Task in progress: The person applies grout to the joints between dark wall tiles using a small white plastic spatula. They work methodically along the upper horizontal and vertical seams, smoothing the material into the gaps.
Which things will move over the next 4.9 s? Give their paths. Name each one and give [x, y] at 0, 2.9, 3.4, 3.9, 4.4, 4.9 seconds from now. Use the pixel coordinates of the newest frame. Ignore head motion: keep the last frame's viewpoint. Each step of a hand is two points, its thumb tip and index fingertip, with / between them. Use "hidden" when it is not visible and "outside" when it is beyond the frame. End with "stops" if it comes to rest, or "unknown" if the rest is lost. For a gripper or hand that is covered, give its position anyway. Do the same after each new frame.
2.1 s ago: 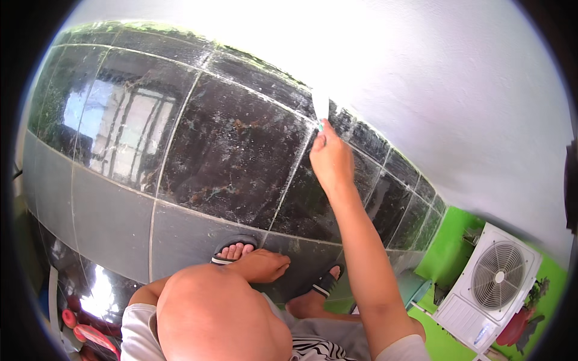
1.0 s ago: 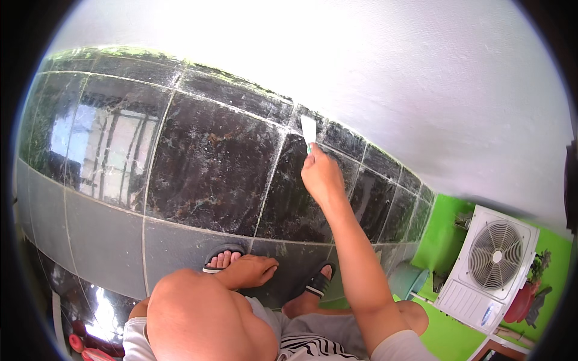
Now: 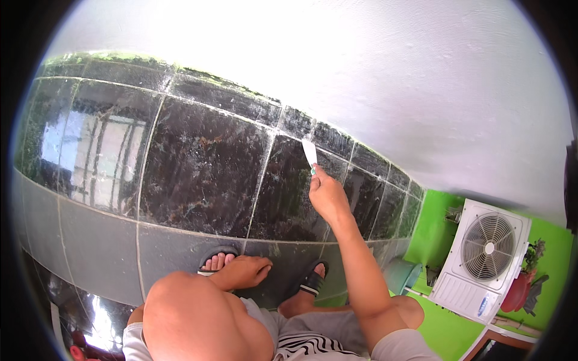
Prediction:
white spatula with green handle: [312, 158] [244, 215] [186, 197] [262, 200] [268, 182] [269, 170]
right hand: [315, 173]/[315, 162] [264, 234]/[253, 212] [210, 219]/[203, 194] [271, 224]/[277, 201] [269, 205]/[279, 188] [268, 198]/[274, 176]

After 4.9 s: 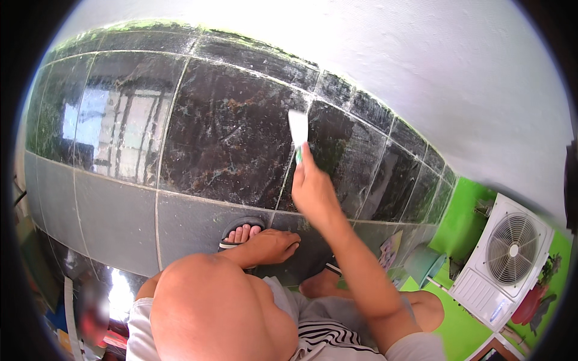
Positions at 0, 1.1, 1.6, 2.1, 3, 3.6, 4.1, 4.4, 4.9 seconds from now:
white spatula with green handle: [300, 138] [289, 166] [300, 130] [303, 123] [325, 118] [318, 167] [290, 186] [300, 133] [332, 100]
right hand: [298, 168]/[306, 145] [288, 192]/[287, 171] [303, 149]/[299, 136] [306, 141]/[298, 128] [331, 143]/[329, 128] [322, 194]/[320, 173] [296, 215]/[295, 194] [305, 160]/[305, 141] [346, 116]/[341, 106]

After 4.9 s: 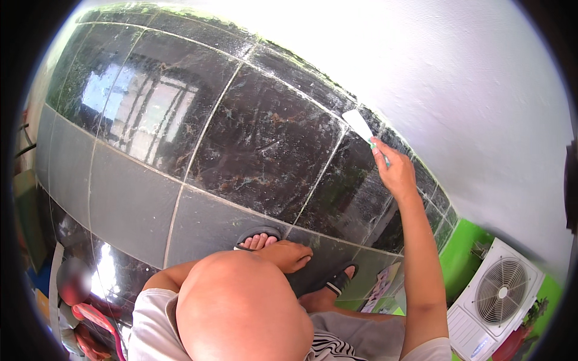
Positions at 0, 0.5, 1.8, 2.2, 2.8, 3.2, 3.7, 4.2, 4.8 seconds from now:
white spatula with green handle: [364, 132] [353, 113] [350, 99] [331, 82] [323, 77] [275, 48] [370, 114] [337, 98] [352, 125]
right hand: [375, 149]/[371, 139] [368, 131]/[363, 121] [361, 112]/[357, 103] [343, 92]/[340, 87] [334, 90]/[333, 83] [292, 61]/[292, 55] [381, 126]/[378, 120] [345, 118]/[344, 111] [346, 151]/[357, 139]

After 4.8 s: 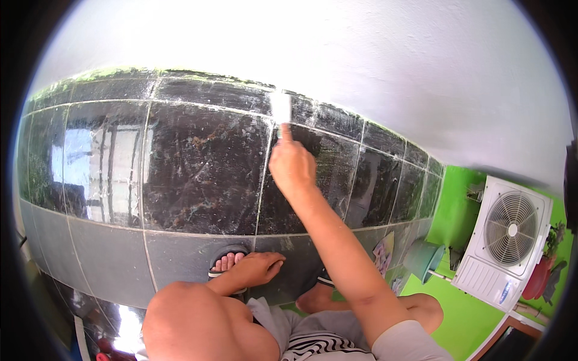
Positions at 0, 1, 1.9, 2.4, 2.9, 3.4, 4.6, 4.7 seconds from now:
white spatula with green handle: [283, 116] [361, 151] [348, 163] [377, 167] [354, 149] [349, 136] [348, 146] [351, 140]
right hand: [284, 146]/[293, 128] [353, 170]/[359, 157] [342, 181]/[346, 169] [369, 175]/[372, 168] [344, 164]/[351, 150] [332, 154]/[339, 141] [351, 161]/[349, 152] [353, 156]/[351, 148]

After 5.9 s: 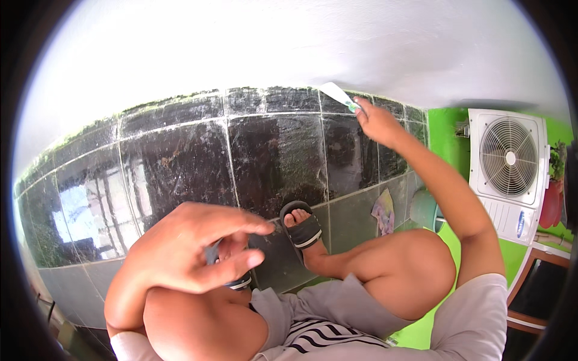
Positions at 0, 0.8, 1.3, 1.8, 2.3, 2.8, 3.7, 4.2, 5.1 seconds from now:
white spatula with green handle: [344, 98] [277, 123] [305, 112] [305, 109] [276, 112] [276, 109] [281, 109] [327, 120] [306, 109]
left hand: [259, 260]/[265, 235] [300, 283]/[283, 252] [293, 271]/[275, 237] [288, 276]/[277, 237] [286, 284]/[281, 246] [274, 283]/[270, 242] [268, 274]/[266, 228] [267, 274]/[265, 225] [273, 274]/[271, 226]
right hand: [354, 110]/[351, 97] [284, 151]/[289, 126] [297, 143]/[304, 117] [296, 139]/[306, 113] [280, 143]/[285, 116] [278, 140]/[286, 112] [283, 142]/[288, 114] [313, 145]/[322, 124] [304, 135]/[311, 114]

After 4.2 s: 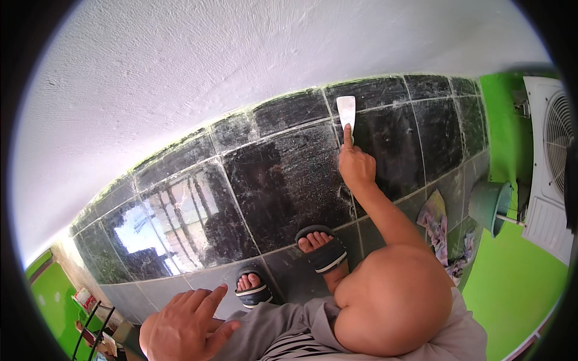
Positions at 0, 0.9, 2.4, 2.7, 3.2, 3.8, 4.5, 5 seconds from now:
white spatula with green handle: [348, 120] [320, 113] [399, 104] [360, 104] [401, 107] [360, 121] [390, 111] [397, 102]
left hand: [230, 326]/[227, 288] [236, 326]/[235, 288] [235, 320]/[230, 283] [230, 314]/[224, 276] [232, 311]/[227, 273] [233, 317]/[232, 277] [233, 313]/[225, 277] [238, 311]/[232, 272]
right hand: [337, 152]/[341, 127] [324, 143]/[327, 116] [381, 126]/[388, 106] [363, 135]/[365, 111] [386, 130]/[388, 111] [365, 147]/[365, 125] [395, 135]/[396, 115] [396, 124]/[399, 104]

